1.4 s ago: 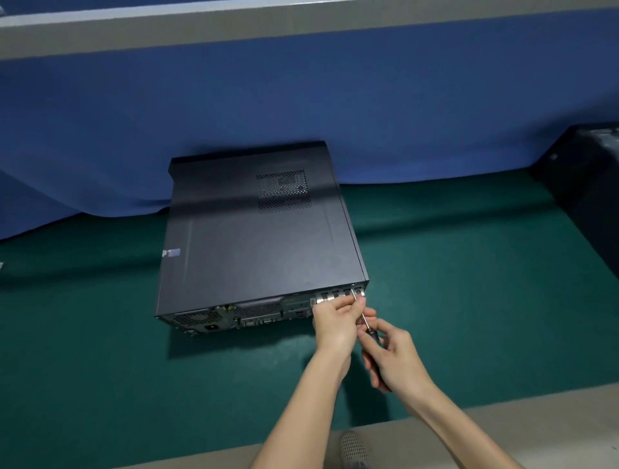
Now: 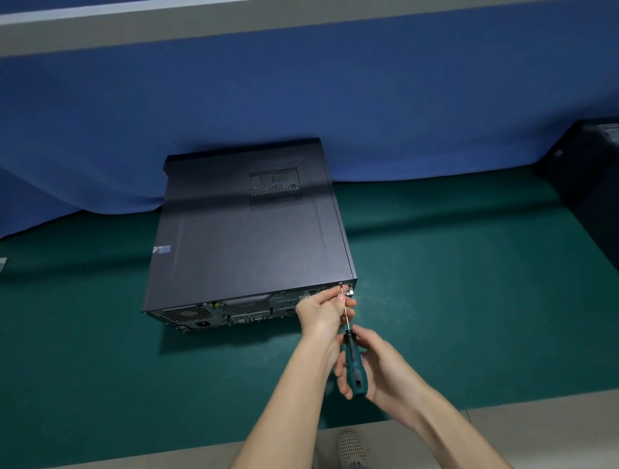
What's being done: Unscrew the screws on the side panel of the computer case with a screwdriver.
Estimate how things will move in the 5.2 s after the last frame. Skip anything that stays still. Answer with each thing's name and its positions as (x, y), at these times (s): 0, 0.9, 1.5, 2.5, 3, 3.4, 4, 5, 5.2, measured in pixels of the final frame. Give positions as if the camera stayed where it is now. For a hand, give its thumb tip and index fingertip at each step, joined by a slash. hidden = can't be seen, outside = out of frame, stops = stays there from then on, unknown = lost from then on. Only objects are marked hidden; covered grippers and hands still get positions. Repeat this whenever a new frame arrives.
green and black screwdriver: (351, 342) (355, 341) (362, 335) (358, 342) (360, 341) (360, 342) (385, 342) (390, 301) (319, 313)
small metal screw: (341, 285) (341, 287) (341, 285) (341, 285) (341, 284) (341, 285) hidden (365, 313) (365, 313)
left hand: (341, 298)/(348, 290) (351, 296)/(353, 296) (352, 296)/(353, 296) (334, 286)/(350, 292) (335, 286)/(350, 291) (343, 285)/(352, 290) (346, 300)/(352, 302) (334, 325)/(333, 323) (284, 307)/(291, 307)
right hand: (345, 328)/(333, 348) (351, 321)/(341, 352) (346, 331)/(354, 360) (347, 328)/(346, 347) (353, 326)/(339, 350) (350, 330)/(347, 347) (371, 344)/(375, 353) (378, 300)/(382, 310) (307, 315)/(314, 327)

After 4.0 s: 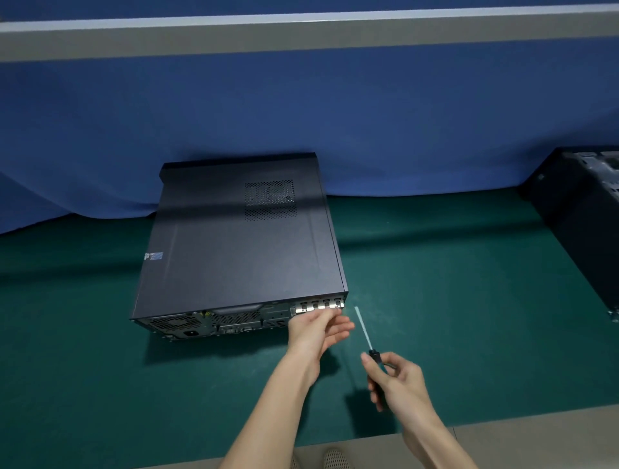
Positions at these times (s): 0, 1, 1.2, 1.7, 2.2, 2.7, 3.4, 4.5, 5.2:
green and black screwdriver: (374, 356) (380, 315) (310, 324) (212, 371) (202, 370) (198, 373) (191, 373) (202, 366) (197, 373)
left hand: (337, 312)/(343, 314) (324, 337)/(323, 335) (275, 317)/(282, 318) (199, 321)/(199, 320) (197, 322)/(195, 320) (196, 325)/(195, 319) (199, 324)/(198, 318) (203, 321)/(207, 324) (199, 322)/(200, 320)
right hand: (360, 357)/(364, 367) (368, 313)/(372, 324) (298, 327)/(304, 338) (200, 370)/(205, 382) (190, 366)/(192, 380) (187, 370)/(187, 384) (185, 361)/(180, 387) (184, 361)/(190, 387) (186, 364)/(190, 385)

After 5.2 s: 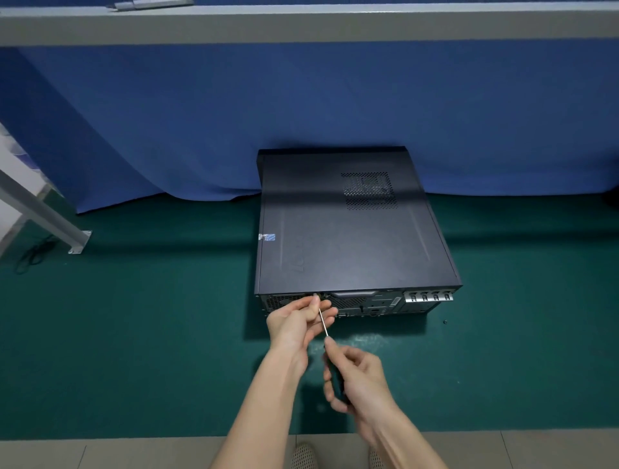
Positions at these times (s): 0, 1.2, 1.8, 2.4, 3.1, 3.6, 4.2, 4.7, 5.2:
green and black screwdriver: (331, 350) (331, 351) (330, 351) (331, 349) (327, 349) (384, 353) (499, 313) (464, 308) (423, 261)
left hand: (322, 303)/(320, 302) (323, 301)/(322, 303) (316, 298)/(322, 301) (316, 296)/(324, 300) (316, 295)/(324, 300) (332, 314)/(335, 316) (412, 285)/(414, 270) (391, 278)/(389, 266) (329, 323)/(333, 324)
right hand: (322, 341)/(323, 361) (326, 331)/(316, 358) (319, 341)/(318, 361) (318, 343)/(322, 360) (324, 339)/(313, 359) (358, 346)/(372, 373) (469, 319)/(471, 319) (453, 312)/(459, 314) (409, 258)/(406, 265)

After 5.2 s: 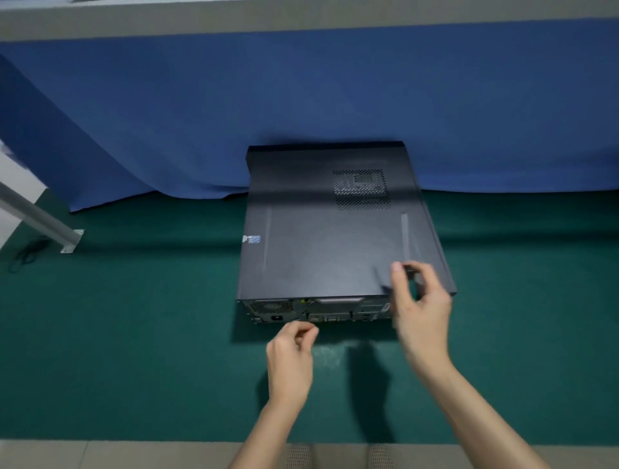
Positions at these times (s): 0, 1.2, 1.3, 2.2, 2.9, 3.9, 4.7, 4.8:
green and black screwdriver: (410, 269) (263, 358) (261, 357) (248, 364) (262, 356) (258, 358) stops
small metal screw: hidden (252, 304) (252, 304) (246, 307) (249, 307) (246, 308) (242, 309) (239, 309)
left hand: (313, 331)/(317, 332) (257, 311)/(259, 309) (254, 309)/(258, 308) (255, 314)/(262, 310) (261, 315)/(259, 316) (258, 320)/(260, 319) (261, 321)/(261, 315) (258, 321)/(262, 313)
right hand: (394, 265)/(392, 272) (250, 353)/(252, 371) (249, 352)/(250, 370) (249, 349)/(236, 377) (247, 358)/(254, 386) (245, 355)/(251, 371) (260, 341)/(244, 371) (257, 346)/(237, 371)

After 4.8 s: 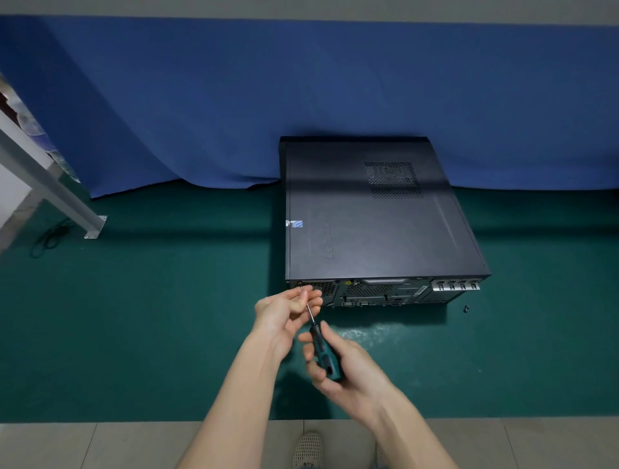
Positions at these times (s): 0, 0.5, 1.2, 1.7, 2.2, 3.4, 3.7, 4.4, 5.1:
green and black screwdriver: (316, 332) (317, 334) (412, 338) (503, 321) (495, 303) (353, 336) stops
small metal screw: (301, 285) (302, 284) hidden hidden (472, 310) stops
left hand: (310, 299)/(313, 292) (306, 285)/(310, 291) (370, 319)/(374, 322) (430, 319)/(429, 307) (392, 312)/(390, 310) (342, 294)/(342, 290) (340, 292)/(343, 288) (342, 292)/(350, 289) (346, 301)/(353, 295)
right hand: (318, 320)/(299, 344) (306, 327)/(313, 340) (386, 323)/(383, 340) (474, 320)/(479, 322) (478, 303)/(481, 309) (340, 329)/(341, 352) (338, 329)/(341, 353) (348, 325)/(335, 350) (352, 322)/(336, 344)

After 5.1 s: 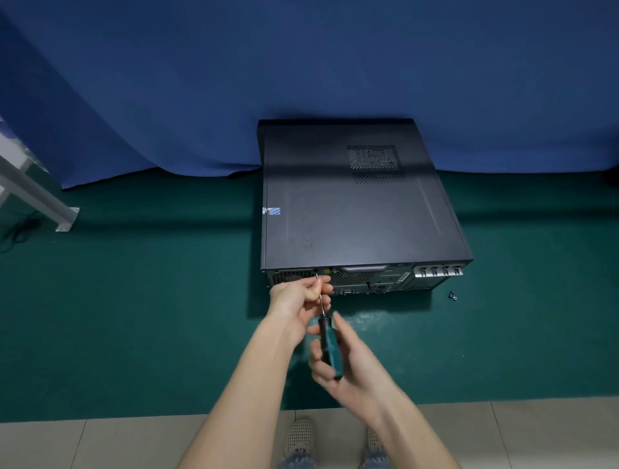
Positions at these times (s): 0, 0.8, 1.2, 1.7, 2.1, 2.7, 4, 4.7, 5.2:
green and black screwdriver: (326, 326) (329, 325) (327, 327) (329, 326) (328, 324) (327, 325) (329, 325) (331, 325) (346, 328)
left hand: (324, 289)/(330, 283) (324, 287)/(331, 285) (326, 286)/(329, 285) (325, 287)/(329, 283) (319, 273)/(321, 278) stops
right hand: (328, 311)/(311, 334) (328, 314)/(317, 336) (323, 315)/(319, 344) (326, 311)/(312, 337) (331, 313)/(315, 336) (325, 315)/(312, 335) (326, 320)/(316, 337) (324, 316)/(317, 342) (333, 331)/(346, 351)

